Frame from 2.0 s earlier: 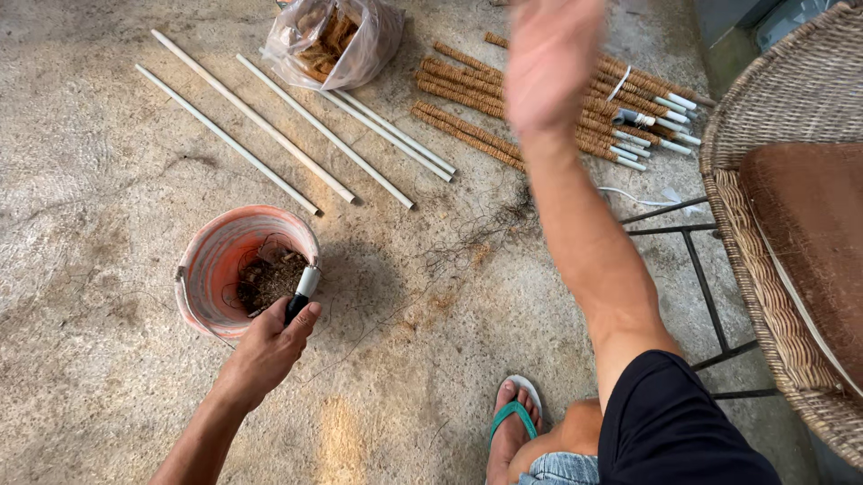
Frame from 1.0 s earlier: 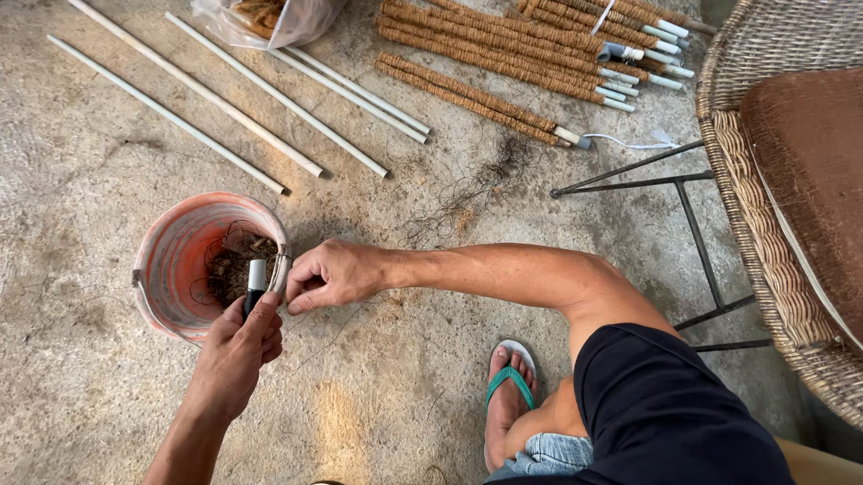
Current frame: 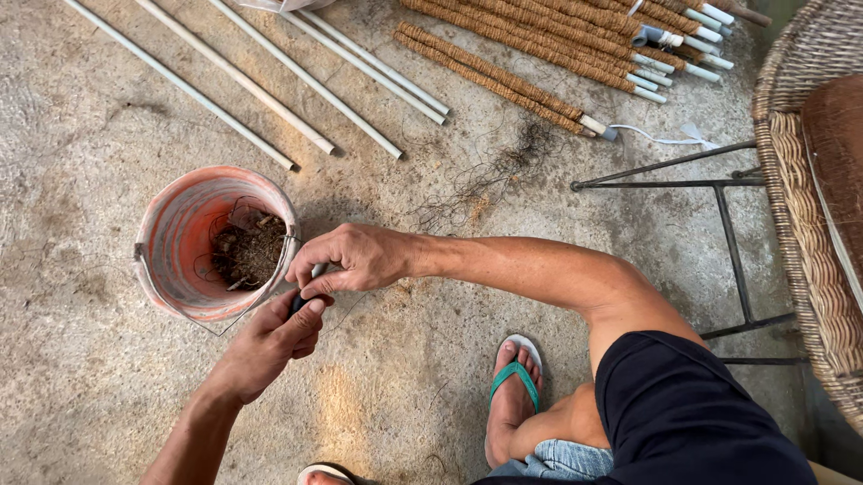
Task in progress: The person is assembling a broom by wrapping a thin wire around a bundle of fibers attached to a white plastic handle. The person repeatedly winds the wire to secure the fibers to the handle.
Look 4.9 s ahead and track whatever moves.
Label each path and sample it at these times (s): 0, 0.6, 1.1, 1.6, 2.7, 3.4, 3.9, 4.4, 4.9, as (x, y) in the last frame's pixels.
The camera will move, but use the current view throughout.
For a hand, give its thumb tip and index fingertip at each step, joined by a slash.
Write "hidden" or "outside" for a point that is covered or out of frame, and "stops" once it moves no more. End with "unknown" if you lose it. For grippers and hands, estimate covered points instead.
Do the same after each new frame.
short white pipe spool wound with black thread: (302, 299) (307, 305) (305, 294) (314, 308) (279, 284) (262, 274) (275, 272) (261, 274) (302, 310)
left hand: (318, 300)/(321, 315) (329, 306)/(313, 297) (327, 302)/(318, 298) (321, 320)/(301, 301) (284, 292)/(277, 292) (258, 285)/(257, 287) (268, 284)/(269, 282) (259, 279)/(257, 282) (307, 315)/(307, 320)
right hand: (310, 297)/(305, 287) (312, 297)/(307, 289) (311, 280)/(314, 272) (308, 273)/(307, 273) outside (290, 307)/(280, 298) (293, 306)/(257, 254) (291, 306)/(280, 298) (310, 305)/(299, 296)

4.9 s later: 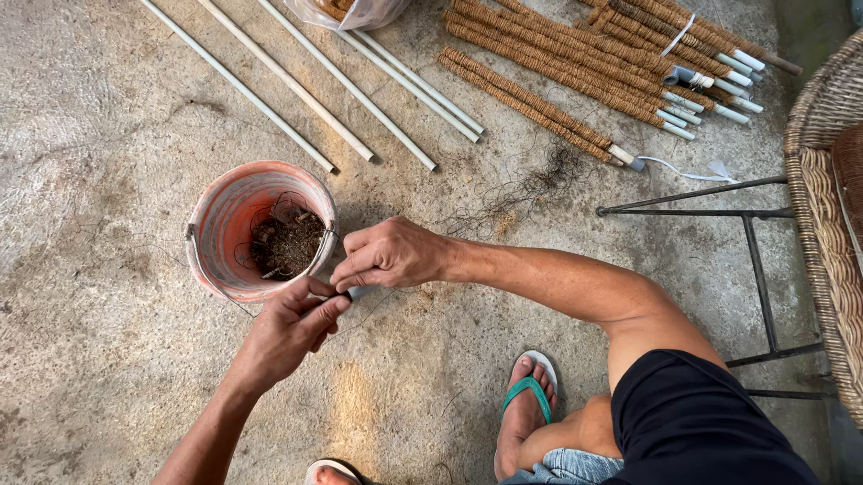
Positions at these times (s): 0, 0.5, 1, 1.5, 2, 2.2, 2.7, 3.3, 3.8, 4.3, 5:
short white pipe spool wound with black thread: (337, 298) (343, 283) (331, 264) (324, 270) (348, 291) (325, 265) (330, 268) (327, 277) (325, 291) (328, 299) (326, 286)
left hand: (342, 303)/(340, 308) (328, 287)/(320, 293) (320, 279)/(314, 277) (327, 279)/(311, 278) (336, 305)/(339, 294) (321, 277)/(316, 271) (319, 279)/(321, 270) (317, 292)/(315, 289) (324, 305)/(323, 301) (330, 310)/(327, 305) (316, 297)/(320, 289)
right hand: (347, 292)/(337, 283) (347, 277)/(341, 281) (342, 272)/(330, 274) (348, 300)/(339, 287) (357, 278)/(348, 280) (351, 303)/(346, 303) (356, 298)/(351, 302) (352, 306)/(351, 307) (350, 306)/(348, 307) (347, 303)/(347, 305) (349, 296)/(345, 300)

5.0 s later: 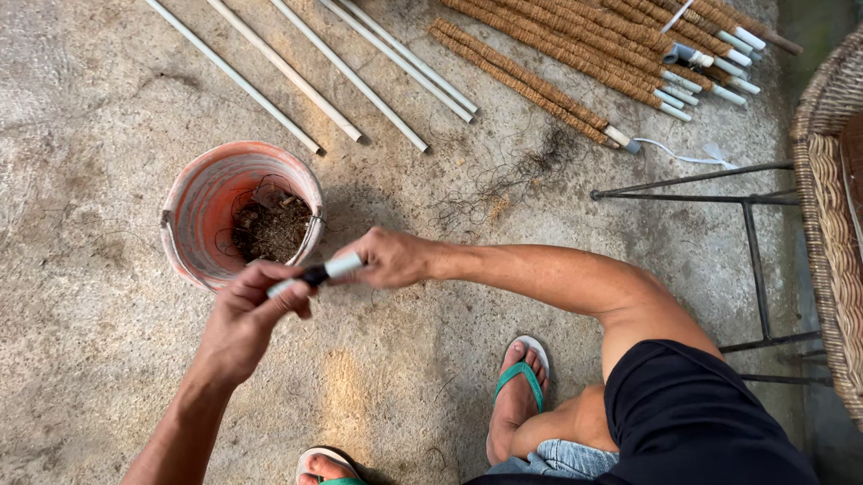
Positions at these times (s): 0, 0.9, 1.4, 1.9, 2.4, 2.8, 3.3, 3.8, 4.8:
tangle of thin black thread: (527, 168) (527, 168) (527, 168) (527, 168) (527, 168) (527, 168) (527, 168) (527, 168) (504, 188)
right hand: (338, 285)/(334, 289) (346, 304)/(340, 306) (348, 317)/(347, 315) (346, 315)/(343, 312) (351, 313)/(355, 316) (348, 313)/(345, 312) (347, 303)/(344, 303) (347, 293)/(348, 292) (348, 304)/(347, 306)

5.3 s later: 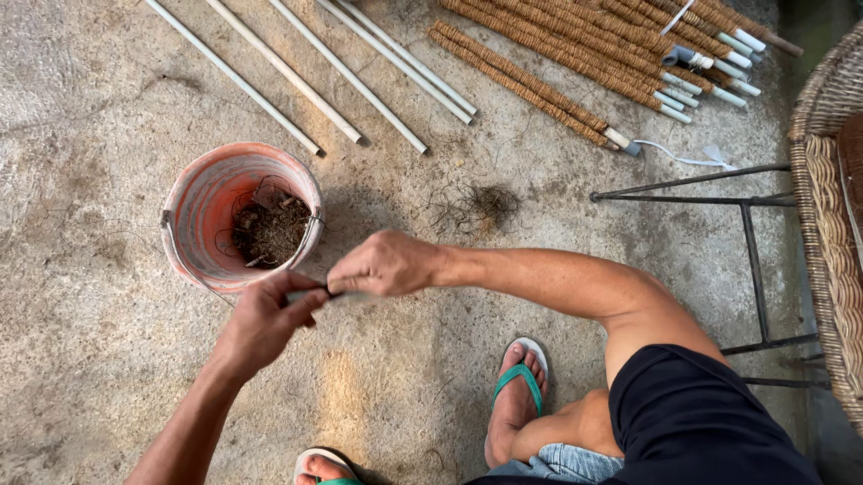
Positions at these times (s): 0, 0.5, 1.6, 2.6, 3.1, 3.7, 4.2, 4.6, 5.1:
short white pipe spool wound with black thread: (324, 292) (337, 297) (323, 267) (323, 289) (298, 254) (221, 232) (266, 242) (273, 250) (263, 246)
tangle of thin black thread: (485, 205) (464, 219) (424, 237) hidden hidden (420, 262) (321, 273) (332, 281) (332, 273)
left hand: (321, 302)/(321, 297) (328, 306)/(331, 303) (311, 280)/(309, 279) (322, 295)/(321, 294) (277, 263)/(282, 265) (184, 240)/(216, 251) (230, 241)/(262, 257) (237, 247)/(270, 267) (231, 248)/(272, 252)
right hand: (341, 293)/(345, 297) (341, 287)/(341, 289) (348, 301)/(351, 304) (348, 293)/(349, 293) (348, 299)/(345, 297) (392, 244)/(389, 250) (326, 272)/(306, 241) (311, 263)/(299, 260) (336, 234)/(331, 238)

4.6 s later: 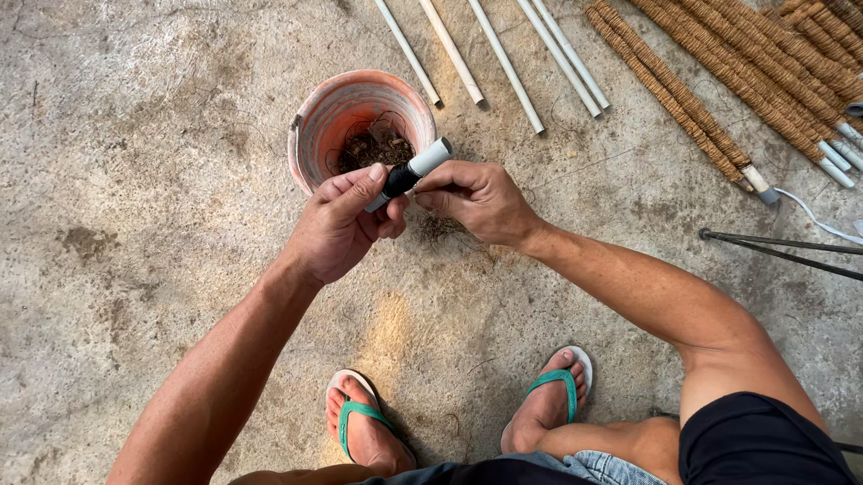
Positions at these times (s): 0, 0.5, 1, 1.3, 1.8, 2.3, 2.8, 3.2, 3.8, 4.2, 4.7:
short white pipe spool wound with black thread: (402, 178) (392, 172) (370, 161) (346, 145) (358, 142) (333, 141) (288, 159) (383, 238) (339, 222) (239, 220) (293, 183)
tangle of thin black thread: (438, 226) (437, 219) (450, 209) (489, 212) (504, 171) (383, 234) (394, 269) (400, 267) (385, 221) hidden hidden
left hand: (373, 165)/(394, 193) (365, 164)/(397, 180) (340, 154)/(378, 157) (316, 136)/(356, 141) (328, 144)/(359, 151) (307, 150)/(339, 148) (267, 185)/(296, 156) (359, 232)/(372, 223) (318, 203)/(333, 189) (222, 229)/(231, 240) (268, 185)/(280, 194)
right hand: (426, 203)/(416, 196) (454, 184)/(446, 186) (495, 160)/(486, 163) (518, 147)/(515, 149) (561, 143)/(561, 143) (544, 161)/(540, 121) (344, 195)/(343, 194) (357, 199)/(349, 188) (348, 175)/(345, 179) (293, 269)/(288, 267) (344, 227)/(334, 230)

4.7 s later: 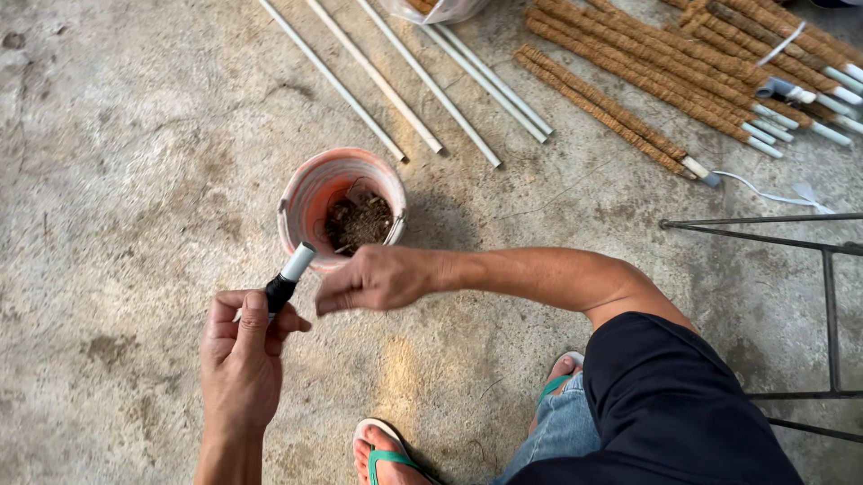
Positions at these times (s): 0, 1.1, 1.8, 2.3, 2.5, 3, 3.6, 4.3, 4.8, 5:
short white pipe spool wound with black thread: (280, 290) outside hidden hidden hidden hidden hidden hidden hidden hidden
left hand: (260, 297)/(271, 301) outside unknown

